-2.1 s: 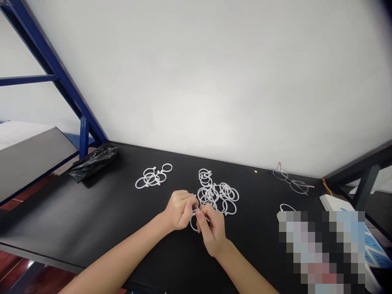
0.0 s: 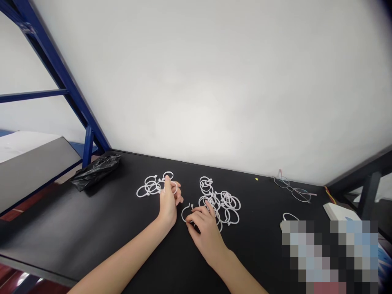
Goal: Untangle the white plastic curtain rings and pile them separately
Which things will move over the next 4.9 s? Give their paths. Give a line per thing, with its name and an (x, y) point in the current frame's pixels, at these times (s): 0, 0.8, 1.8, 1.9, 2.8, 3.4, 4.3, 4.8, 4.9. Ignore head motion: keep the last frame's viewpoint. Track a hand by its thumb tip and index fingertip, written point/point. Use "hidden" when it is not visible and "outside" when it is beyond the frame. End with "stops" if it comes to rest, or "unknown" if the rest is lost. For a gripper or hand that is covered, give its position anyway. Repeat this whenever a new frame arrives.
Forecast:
white plastic curtain ring: (189, 214) (189, 217) (202, 201) (202, 201) (200, 198) (201, 204) (193, 213) stops
left hand: (169, 175)/(179, 187) (167, 181)/(177, 179) (173, 181)/(180, 182) (175, 180)/(181, 183) (203, 196)/(207, 203) (201, 202)/(205, 210) (195, 199)/(197, 216) (194, 203)/(195, 215) (195, 198)/(197, 212)
right hand: (191, 220)/(186, 226) (187, 223)/(187, 229) (204, 209)/(200, 211) (204, 209)/(201, 208) (197, 213)/(192, 213) (203, 212)/(200, 212) (199, 215)/(196, 221) (194, 222)/(200, 236) (194, 223)/(199, 236)

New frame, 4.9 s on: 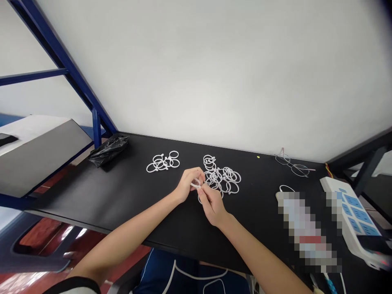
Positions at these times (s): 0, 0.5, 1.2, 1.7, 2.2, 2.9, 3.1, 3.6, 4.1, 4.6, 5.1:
white plastic curtain ring: (196, 184) (195, 183) (195, 187) (194, 182) (188, 166) (181, 165) (181, 165) (184, 166) (174, 166) (173, 172) (173, 172)
white plastic curtain ring: (203, 198) hidden hidden hidden hidden (198, 195) (197, 194) (194, 186) (198, 183) (202, 184) (206, 179)
left hand: (200, 171)/(202, 182) (198, 169)/(200, 182) (199, 170)/(198, 187) (200, 169)/(199, 184) (184, 153)/(194, 162) (178, 162)/(188, 157) (178, 162)/(187, 157) (187, 162)/(189, 158) (175, 160)/(187, 157) (186, 157)/(192, 161) (207, 174)/(209, 183)
right hand: (200, 190)/(204, 200) (197, 191)/(200, 201) (197, 195)/(199, 205) (197, 192)/(200, 203) (196, 191)/(205, 205) (189, 196)/(191, 198) (191, 196)/(187, 196) (196, 194)/(189, 192) (198, 188)/(194, 184) (197, 188)/(205, 172) (199, 188)/(211, 170)

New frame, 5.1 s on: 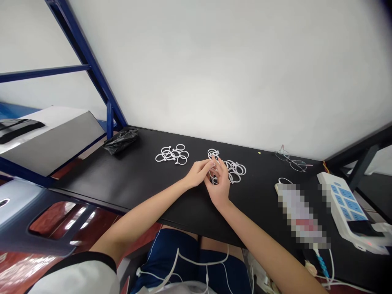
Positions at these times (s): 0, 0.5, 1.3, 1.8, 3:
white plastic curtain ring: (213, 167) (210, 168) (206, 169) (204, 171) (204, 171)
left hand: (214, 162)/(214, 171) (212, 166)/(212, 176) (203, 165)/(209, 166) (202, 163)/(207, 169) (204, 153)/(206, 169)
right hand: (205, 174)/(217, 159) (204, 175)/(212, 159) (208, 175)/(211, 166) (209, 171)/(209, 176) (208, 174)/(206, 181)

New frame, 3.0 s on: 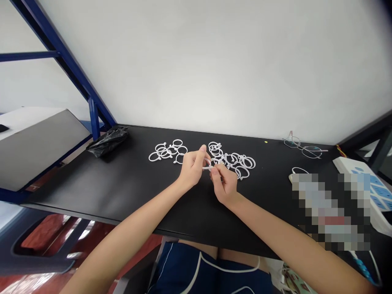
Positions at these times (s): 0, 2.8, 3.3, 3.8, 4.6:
white plastic curtain ring: (208, 167) (188, 150) (184, 148) (182, 145) (179, 147)
left hand: (206, 144)/(210, 164) (186, 137)/(193, 150) (182, 136)/(191, 149) (176, 134)/(188, 146) (175, 144)/(188, 145)

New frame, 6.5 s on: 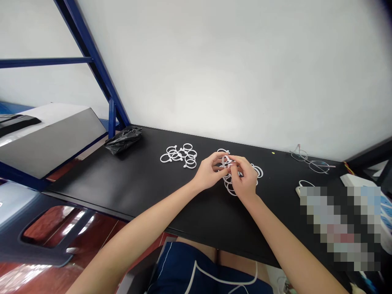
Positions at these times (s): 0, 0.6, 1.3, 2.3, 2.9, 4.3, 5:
white plastic curtain ring: (227, 162) (227, 161) (228, 164) (226, 164) (198, 155) (194, 156) (194, 156)
left hand: (233, 171)/(230, 156) (231, 167)/(232, 155) (233, 169)/(233, 162) (232, 169)/(232, 162) (198, 150)/(203, 152) (226, 171)/(227, 164) (216, 165)/(221, 163)

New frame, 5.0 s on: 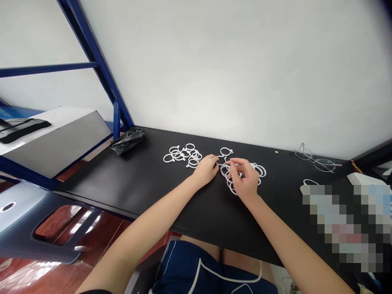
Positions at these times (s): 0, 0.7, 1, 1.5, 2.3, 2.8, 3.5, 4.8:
left hand: (218, 164)/(223, 163) (222, 152)/(222, 157) (220, 151)/(222, 155) (222, 152)/(226, 157) (225, 152)/(223, 163) (217, 149)/(220, 166) (215, 150)/(219, 167) (228, 152)/(227, 173)
right hand: (232, 164)/(230, 162) (235, 161)/(236, 151) (228, 164)/(226, 160) (226, 164)/(224, 163) (227, 162)/(225, 162) (225, 166)/(225, 172) (225, 169)/(224, 176) (227, 166)/(232, 170)

